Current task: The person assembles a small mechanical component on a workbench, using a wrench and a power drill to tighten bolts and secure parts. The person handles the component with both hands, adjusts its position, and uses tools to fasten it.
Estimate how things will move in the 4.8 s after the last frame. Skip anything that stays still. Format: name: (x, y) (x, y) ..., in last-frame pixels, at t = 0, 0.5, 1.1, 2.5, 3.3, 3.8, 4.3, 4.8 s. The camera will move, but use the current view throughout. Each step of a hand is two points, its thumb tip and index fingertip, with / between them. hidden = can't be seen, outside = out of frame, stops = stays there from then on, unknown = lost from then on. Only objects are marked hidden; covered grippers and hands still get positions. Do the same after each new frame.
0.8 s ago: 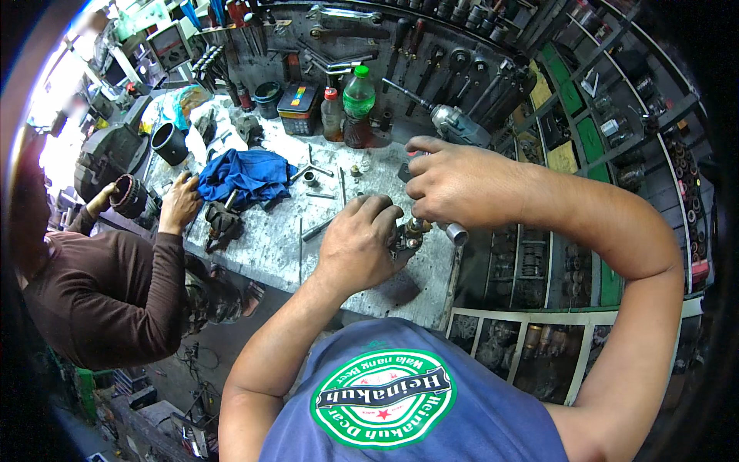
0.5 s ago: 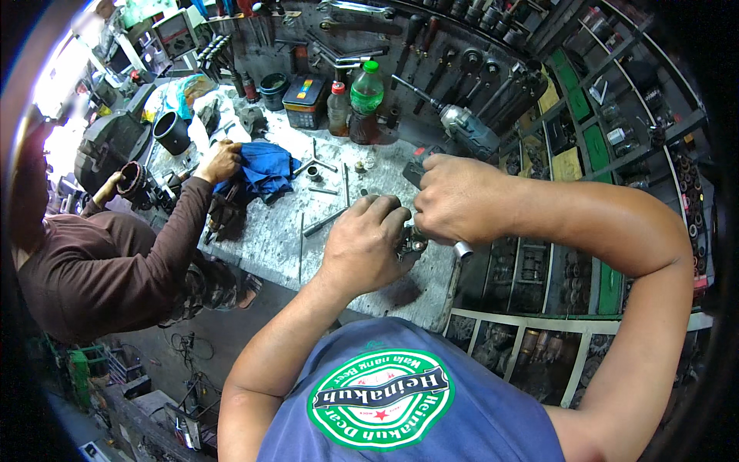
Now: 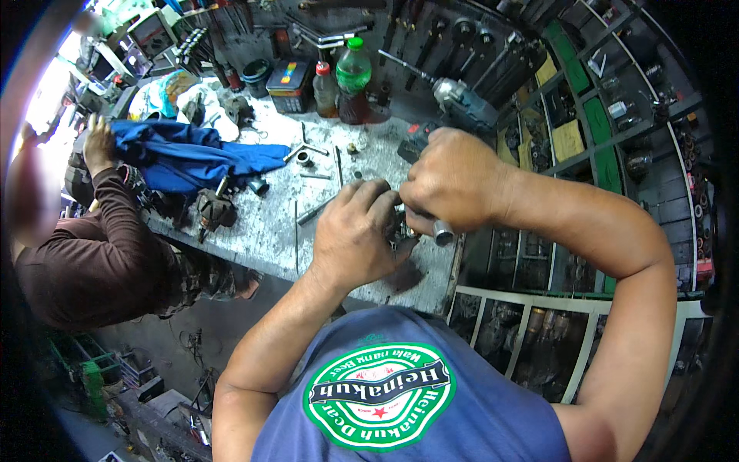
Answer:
Y-shaped socket wrench: (432, 225) (497, 189) (412, 241) stops
left hand: (403, 238)/(394, 195) (396, 241)/(410, 201) (384, 249)/(375, 176) (405, 240)/(390, 163) (405, 235)/(385, 161) (404, 234)/(381, 160) (404, 232)/(382, 159) (399, 235)/(377, 160)
right hand: (419, 218)/(432, 200) (470, 181)/(459, 162) (391, 209)/(385, 194) (417, 216)/(409, 199) (416, 182)/(407, 193) (409, 212)/(413, 214) (402, 208)/(412, 211) (396, 209)/(416, 204)

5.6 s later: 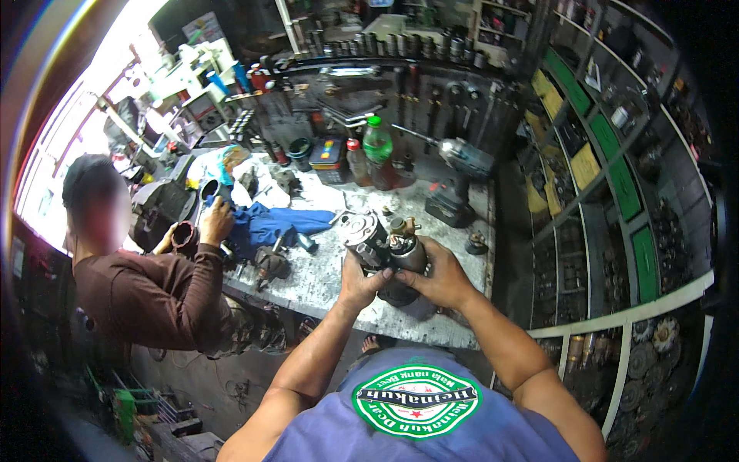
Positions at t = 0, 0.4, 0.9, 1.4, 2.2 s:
starter motor with silver solenoid: (385, 249) (350, 299) (292, 382) outside outside
left hand: (391, 273)/(379, 236) (322, 303)/(353, 271) (297, 402)/(287, 397) outside outside
right hand: (397, 280)/(408, 243) (371, 274)/(346, 279) (305, 395)/(288, 356) (286, 430)/(253, 417) (233, 356)/(235, 349)

